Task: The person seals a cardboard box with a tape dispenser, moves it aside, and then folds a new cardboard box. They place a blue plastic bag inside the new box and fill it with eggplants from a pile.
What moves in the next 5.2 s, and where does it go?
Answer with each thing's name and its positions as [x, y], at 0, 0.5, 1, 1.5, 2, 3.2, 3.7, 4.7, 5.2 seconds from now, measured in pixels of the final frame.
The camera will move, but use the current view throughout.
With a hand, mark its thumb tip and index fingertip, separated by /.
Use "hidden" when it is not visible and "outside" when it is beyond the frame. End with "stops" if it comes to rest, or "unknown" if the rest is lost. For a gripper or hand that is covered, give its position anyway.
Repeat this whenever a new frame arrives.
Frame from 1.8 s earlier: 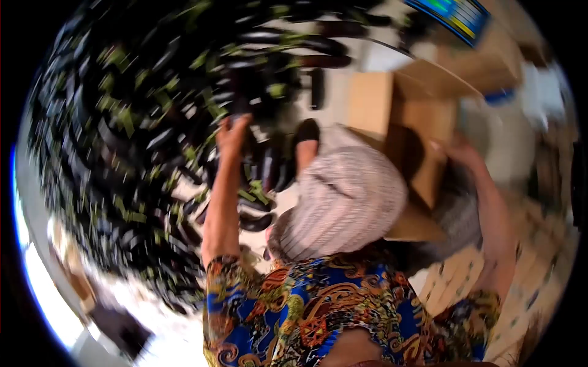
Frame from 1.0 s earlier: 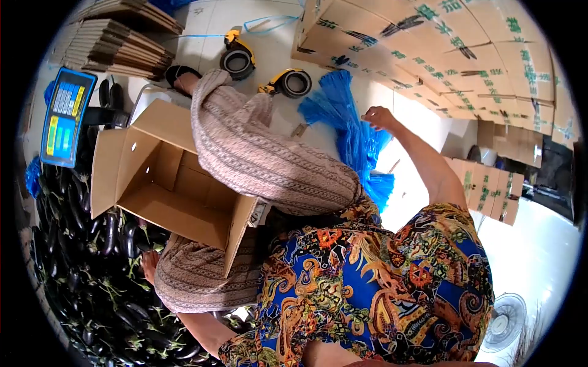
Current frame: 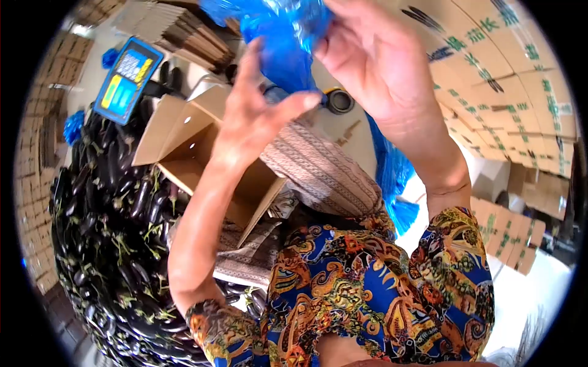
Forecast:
blue plastic bag: [285, 37] [198, 108] [218, 146] [219, 186] [257, 167] [262, 221] [251, 222] [207, 152] [243, 150]
left hand: [314, 90]/[273, 43] [156, 175]/[151, 167] [168, 154]/[218, 135] [214, 206]/[204, 169] [275, 230]/[251, 197] [150, 206]/[156, 203] [143, 212]/[150, 209] [120, 181]/[126, 184] [177, 200]/[180, 200]
right hand: outside outside/[225, 4] [250, 209]/[242, 202] [248, 182]/[234, 176] [264, 133]/[249, 144] [339, 175]/[320, 152] [263, 201]/[240, 184] [196, 75]/[205, 82] [263, 84]/[269, 78]

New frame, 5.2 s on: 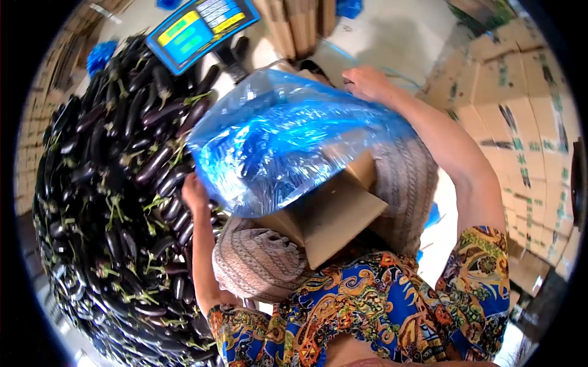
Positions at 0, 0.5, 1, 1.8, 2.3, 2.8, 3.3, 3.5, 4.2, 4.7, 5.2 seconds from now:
open cardboard box: [312, 188] [312, 188] [312, 188] [312, 188] [312, 188] [312, 188] [301, 148] [303, 142] [304, 146] [279, 141] [279, 141]
blue plastic bag: [289, 142] [319, 128] [304, 113] [276, 148] [275, 145] [293, 140] [301, 148] [303, 143] [305, 148] [297, 137] [309, 119]
left hand: [197, 174]/[199, 174] [360, 207]/[322, 131] [302, 162]/[305, 156] [299, 243]/[305, 227] [289, 258]/[290, 241] [213, 147]/[197, 130] [228, 153]/[217, 132] [226, 156]/[218, 133] [227, 150]/[215, 128] [240, 211]/[240, 204] [232, 232]/[231, 228]
right hand: [343, 85]/[349, 82] [379, 163]/[378, 159] [376, 129]/[367, 123] [367, 191]/[358, 188] [367, 190]/[363, 181] [324, 81]/[320, 66] [320, 56]/[321, 53] [300, 43]/[296, 43] [330, 62]/[336, 59] [278, 157]/[270, 151] [291, 128]/[280, 121]

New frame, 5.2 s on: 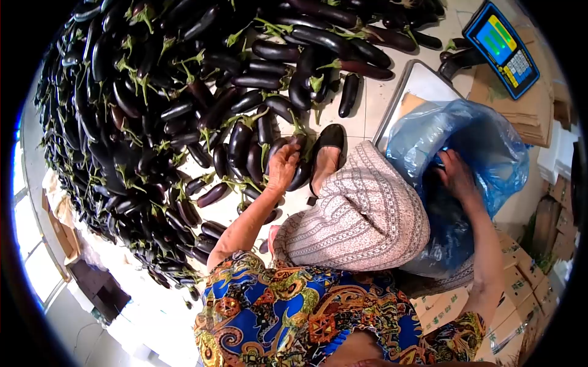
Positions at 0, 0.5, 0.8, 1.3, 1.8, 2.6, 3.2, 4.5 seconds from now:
blue plastic bag: [450, 179] [457, 160] [449, 155] [474, 169] [485, 173] [443, 176] [456, 162] [461, 165]
glossy black eggplant: [322, 39] [322, 39] [322, 39] [322, 39] [322, 39] [322, 39] [334, 42] hidden
left hand: [296, 155]/[297, 149] [296, 168]/[282, 150] [290, 144]/[282, 131] [454, 57]/[455, 77] [476, 104]/[475, 95] [396, 96]/[392, 95] [326, 50]/[332, 27] [366, 28]/[362, 21]
right hand: [440, 169]/[439, 154] [428, 166]/[424, 162] [432, 180]/[426, 169] [549, 165]/[546, 157] [535, 119]/[527, 110] [487, 125]/[504, 122] [489, 124]/[503, 120] [491, 123]/[508, 118]

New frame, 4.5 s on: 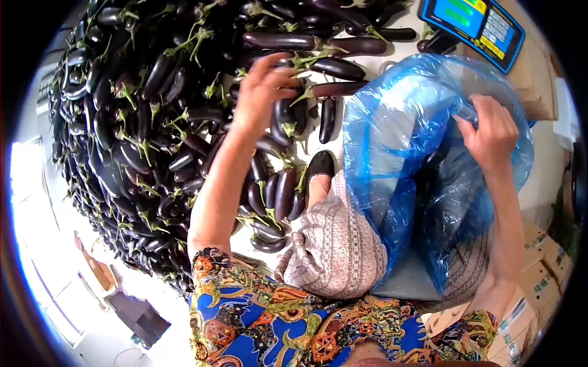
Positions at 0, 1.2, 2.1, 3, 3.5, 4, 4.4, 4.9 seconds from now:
blue plastic bag: [430, 170] [453, 184] [407, 158] [426, 169] [431, 191] [432, 194] [423, 166] [403, 158]
long dark eggplant: [282, 121] [448, 195] hidden hidden hidden hidden hidden hidden
thick purple eggplant: [300, 112] [300, 112] [300, 112] [273, 108] [420, 205] [425, 191] [409, 185] [417, 195]
left hand: [286, 67]/[289, 57] [418, 228]/[460, 189] [276, 96]/[255, 78] [275, 106]/[259, 90] [445, 211]/[448, 168] [406, 185]/[439, 176] [401, 204]/[400, 201] [290, 68]/[295, 56]
right hand: [456, 112]/[474, 99] [455, 117]/[473, 106] [441, 105]/[453, 82] [446, 105]/[455, 110] [442, 121]/[456, 116] [438, 117]/[454, 117] [425, 97]/[437, 91] [427, 88]/[443, 80]

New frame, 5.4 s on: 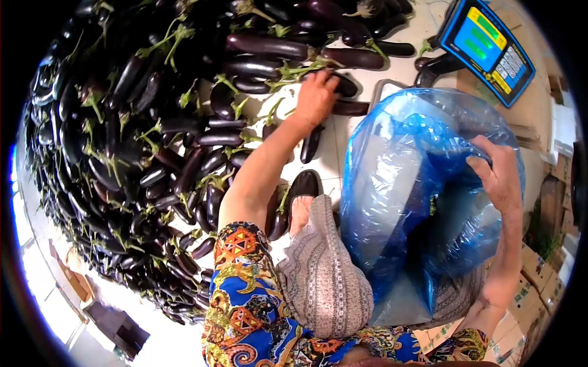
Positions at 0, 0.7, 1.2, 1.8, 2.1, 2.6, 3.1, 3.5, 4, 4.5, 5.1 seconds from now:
blue plastic bag: [427, 202] [425, 200] [428, 199] [421, 215] [430, 211] [439, 215] [434, 216] [428, 216] [422, 218] [410, 205] [434, 208]
slender reddish-purple eggplant: [349, 108] [279, 142] [290, 151] stops
dark purple eggplant with long stem: [221, 139] [221, 139] [221, 139] [226, 129] [391, 250] [415, 186] [408, 185] [404, 184] [406, 192] [406, 192] hidden
left hand: [335, 96]/[339, 78] [281, 165]/[280, 155] [250, 176]/[242, 165] [219, 148]/[207, 130] [382, 340]/[397, 270] [397, 219]/[400, 213] [386, 219]/[384, 217] [381, 223]/[383, 219] [385, 159]/[381, 142] [343, 153]/[343, 148] [420, 195]/[433, 191]
right hand: [467, 157]/[473, 151] [465, 153]/[471, 142] [470, 150]/[477, 141] [467, 164]/[474, 155] [467, 165]/[473, 152] [468, 169]/[479, 160] [462, 172]/[472, 151] [459, 177]/[463, 145] [490, 140]/[493, 128] [396, 215]/[393, 207] [414, 175]/[411, 171]

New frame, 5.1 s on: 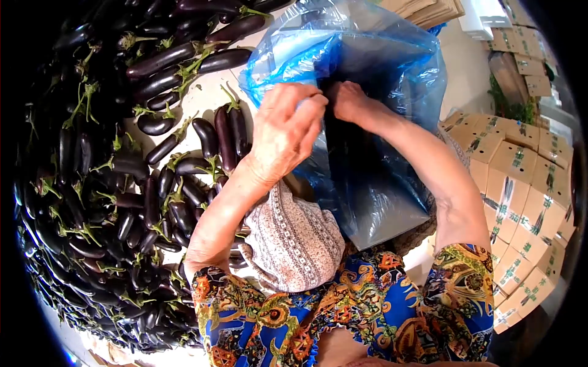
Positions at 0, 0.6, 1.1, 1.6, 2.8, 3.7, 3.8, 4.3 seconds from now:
blue plastic bag: [354, 119] [355, 132] stops
dark purple eggplant with long stem: hidden hidden hidden hidden hidden [346, 113] [343, 109] [327, 116]
left hand: [317, 111]/[324, 99] [333, 154]/[336, 143] [324, 158]/[322, 152] [341, 130]/[347, 108] [334, 110]/[324, 96] [381, 100]/[376, 52] [374, 102]/[370, 53] [362, 95]/[351, 56]
right hand: [334, 103]/[330, 102] [339, 98]/[339, 97] [337, 114]/[335, 88] [355, 130]/[350, 98] [362, 137]/[359, 127] [329, 131]/[335, 125] [308, 133]/[313, 129] [361, 130]/[347, 138]

